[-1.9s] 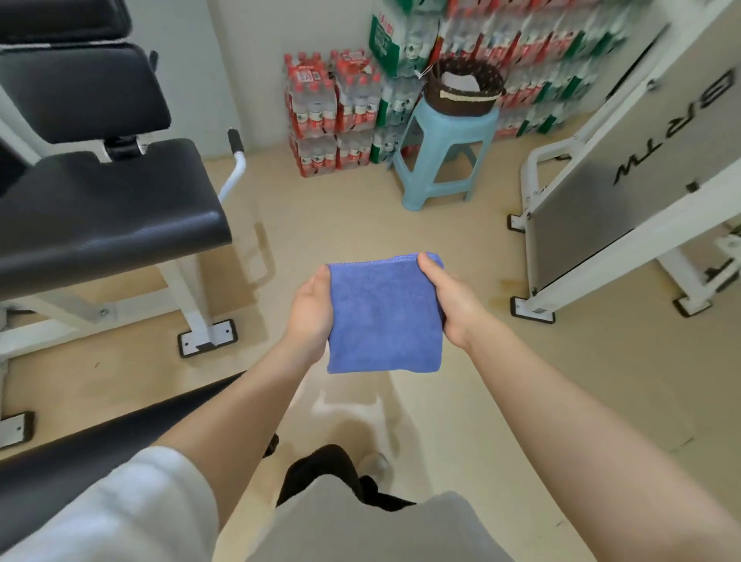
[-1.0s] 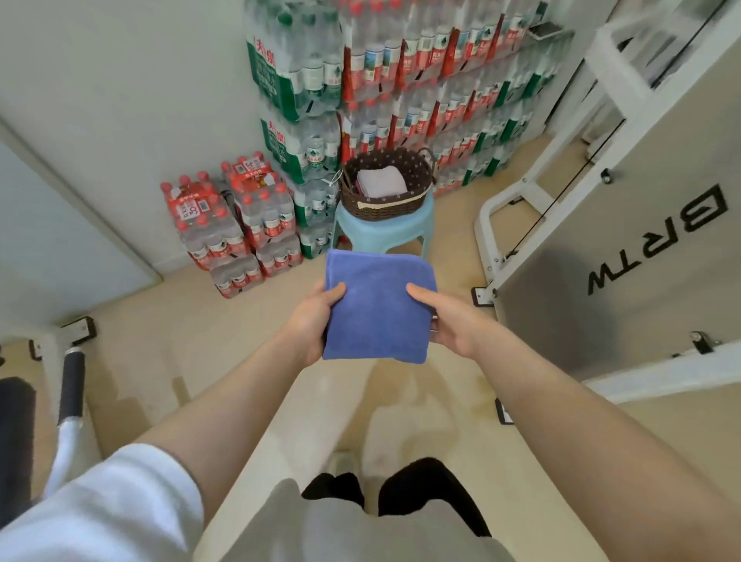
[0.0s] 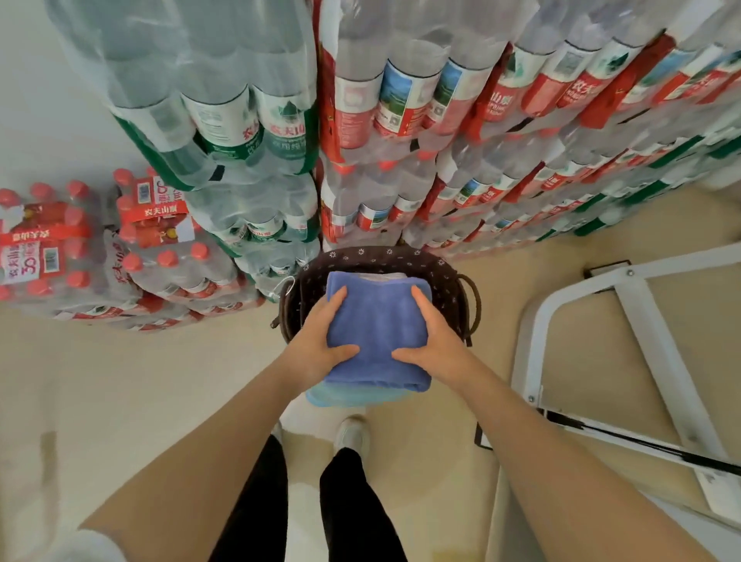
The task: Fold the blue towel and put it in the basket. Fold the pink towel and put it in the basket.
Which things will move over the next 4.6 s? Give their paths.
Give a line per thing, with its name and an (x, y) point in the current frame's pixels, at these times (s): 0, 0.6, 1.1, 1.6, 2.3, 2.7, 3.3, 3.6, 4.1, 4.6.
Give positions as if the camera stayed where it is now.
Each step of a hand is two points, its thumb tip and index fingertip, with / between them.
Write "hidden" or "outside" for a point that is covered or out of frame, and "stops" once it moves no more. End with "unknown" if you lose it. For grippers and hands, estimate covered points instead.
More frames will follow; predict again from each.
blue towel: (377, 329) (373, 311) stops
left hand: (358, 344)/(347, 287) (347, 308)/(331, 312) (336, 334)/(313, 310) (175, 476)/(197, 446) unknown
right hand: (387, 350)/(412, 285) (405, 323)/(408, 299) (387, 334)/(401, 292) (271, 409)/(270, 396) unknown

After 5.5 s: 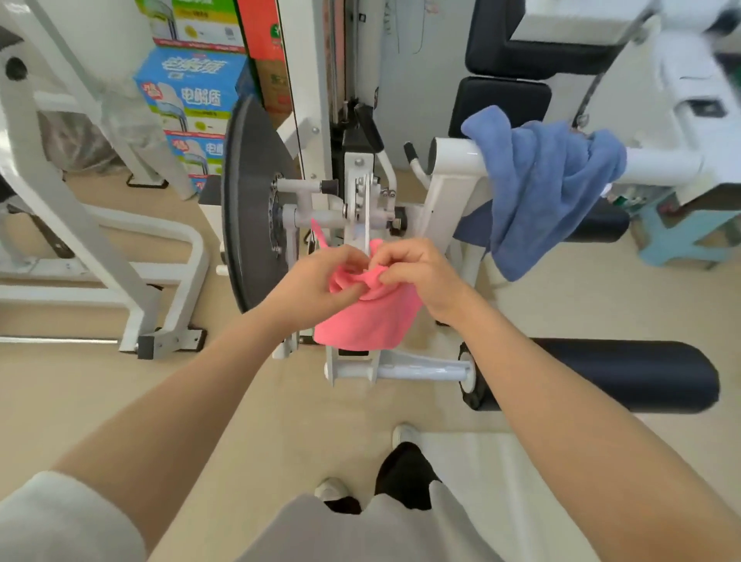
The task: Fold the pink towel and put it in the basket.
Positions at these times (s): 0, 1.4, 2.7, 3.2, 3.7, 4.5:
pink towel: (367, 308) (561, 356) (575, 339) (595, 354) (625, 374) (611, 364)
left hand: (370, 285)/(371, 270) (636, 304)/(641, 322) (572, 334)/(549, 334) (639, 286)/(627, 305) (636, 307)/(664, 319) (668, 301)/(626, 343)
right hand: (378, 282)/(371, 283) (614, 323)/(607, 308) (682, 306)/(683, 299) (657, 331)/(667, 340) (668, 321)/(671, 324) (675, 313)/(657, 339)

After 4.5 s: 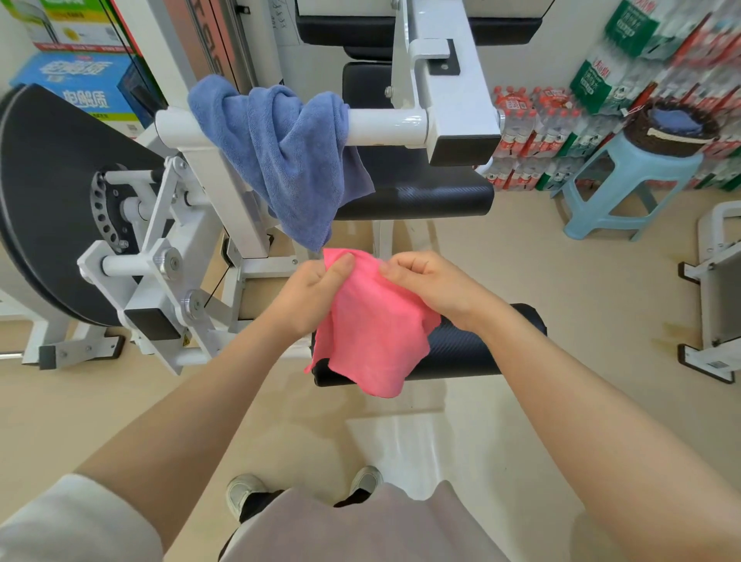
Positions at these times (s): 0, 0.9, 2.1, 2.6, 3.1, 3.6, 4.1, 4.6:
pink towel: (370, 322) (350, 295) (348, 225) (377, 331) (383, 348) (381, 348) (383, 346) (387, 341)
left hand: (357, 251)/(351, 298) (268, 218)/(283, 232) (284, 189)/(302, 202) (314, 318)/(324, 333) (319, 330)/(332, 340) (319, 310)/(326, 322) (321, 309)/(315, 315) (368, 355)/(363, 326)
right hand: (377, 263)/(379, 291) (425, 251)/(439, 260) (448, 205)/(444, 208) (451, 358)/(462, 364) (449, 358)/(453, 365) (450, 326)/(454, 324) (452, 318)/(450, 316) (371, 342)/(380, 313)

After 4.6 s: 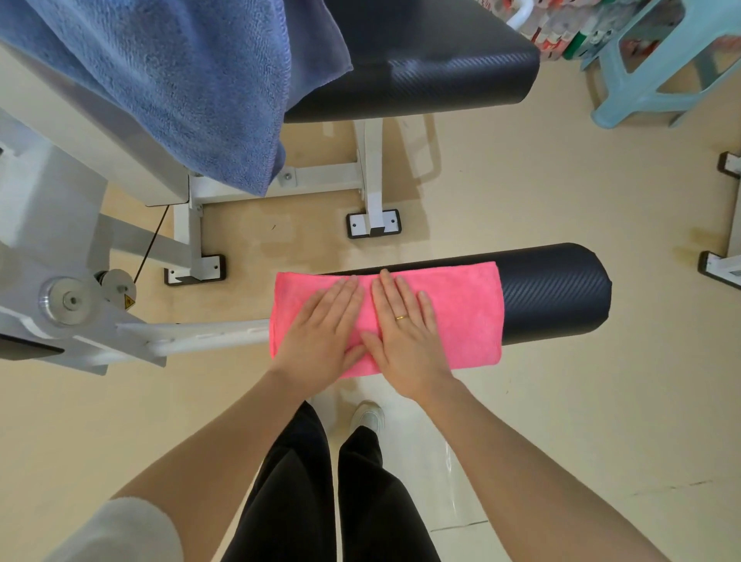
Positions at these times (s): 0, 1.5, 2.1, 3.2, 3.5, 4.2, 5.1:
pink towel: (388, 319) (369, 328) (337, 323) (374, 291) (554, 277) outside outside
left hand: (362, 340)/(351, 295) (368, 349)/(375, 274) (263, 302)/(281, 302) (335, 240)/(350, 252) (516, 208)/(531, 223) outside outside
right hand: (365, 327)/(375, 279) (379, 333)/(381, 286) (267, 332)/(317, 279) (404, 293)/(401, 279) (641, 283)/(588, 254) outside outside

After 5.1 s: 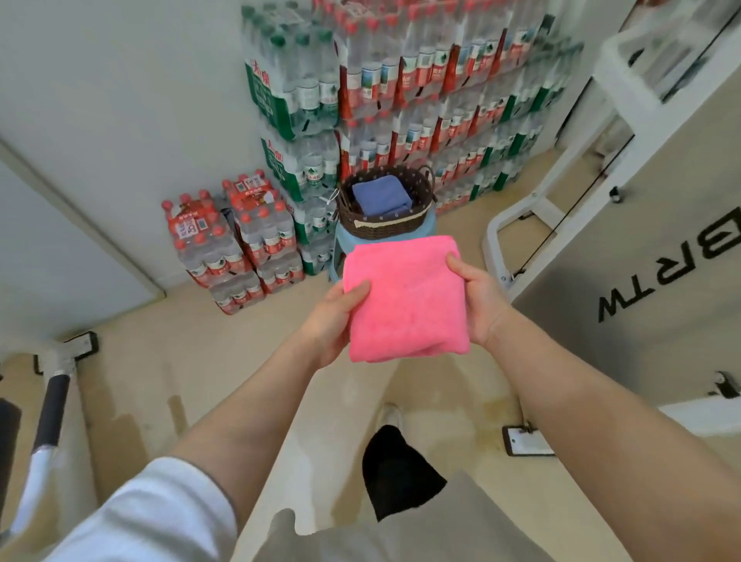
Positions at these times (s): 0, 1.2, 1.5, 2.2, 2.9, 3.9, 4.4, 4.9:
pink towel: (406, 298) (382, 187) (382, 197) stops
left hand: (372, 282)/(379, 276) (360, 177)/(363, 179) (373, 197)/(363, 189) (325, 190)/(322, 196) outside unknown
right hand: (438, 257)/(417, 264) (398, 175)/(399, 173) (388, 201)/(398, 177) (351, 144)/(364, 150) (175, 515)/(185, 519) unknown

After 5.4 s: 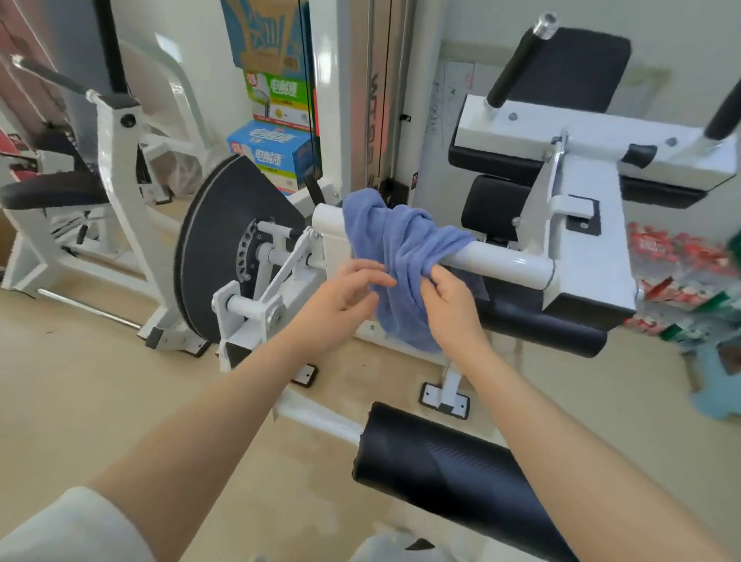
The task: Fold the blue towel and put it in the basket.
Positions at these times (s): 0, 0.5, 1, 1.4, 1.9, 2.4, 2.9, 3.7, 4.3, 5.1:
blue towel: (405, 264) (314, 441) (309, 436) (326, 395) (298, 470) (363, 355) (409, 447) (403, 398) (422, 452) (429, 418)
left hand: (373, 296)/(396, 286) (310, 403)/(315, 411) (301, 401)/(299, 404) (267, 366)/(283, 361) (318, 382)/(319, 382) (291, 254)/(313, 257) (418, 384)/(426, 398) (400, 325)/(409, 335) (449, 340)/(468, 368) (414, 296)/(435, 306)
right hand: (419, 275)/(409, 284) (313, 407)/(303, 431) (370, 342)/(338, 343) (340, 338)/(318, 321) (304, 355)/(297, 356) (422, 383)/(416, 383) (408, 380)/(414, 381) (455, 364)/(443, 344) (426, 357)/(435, 369) (463, 473)/(481, 498)

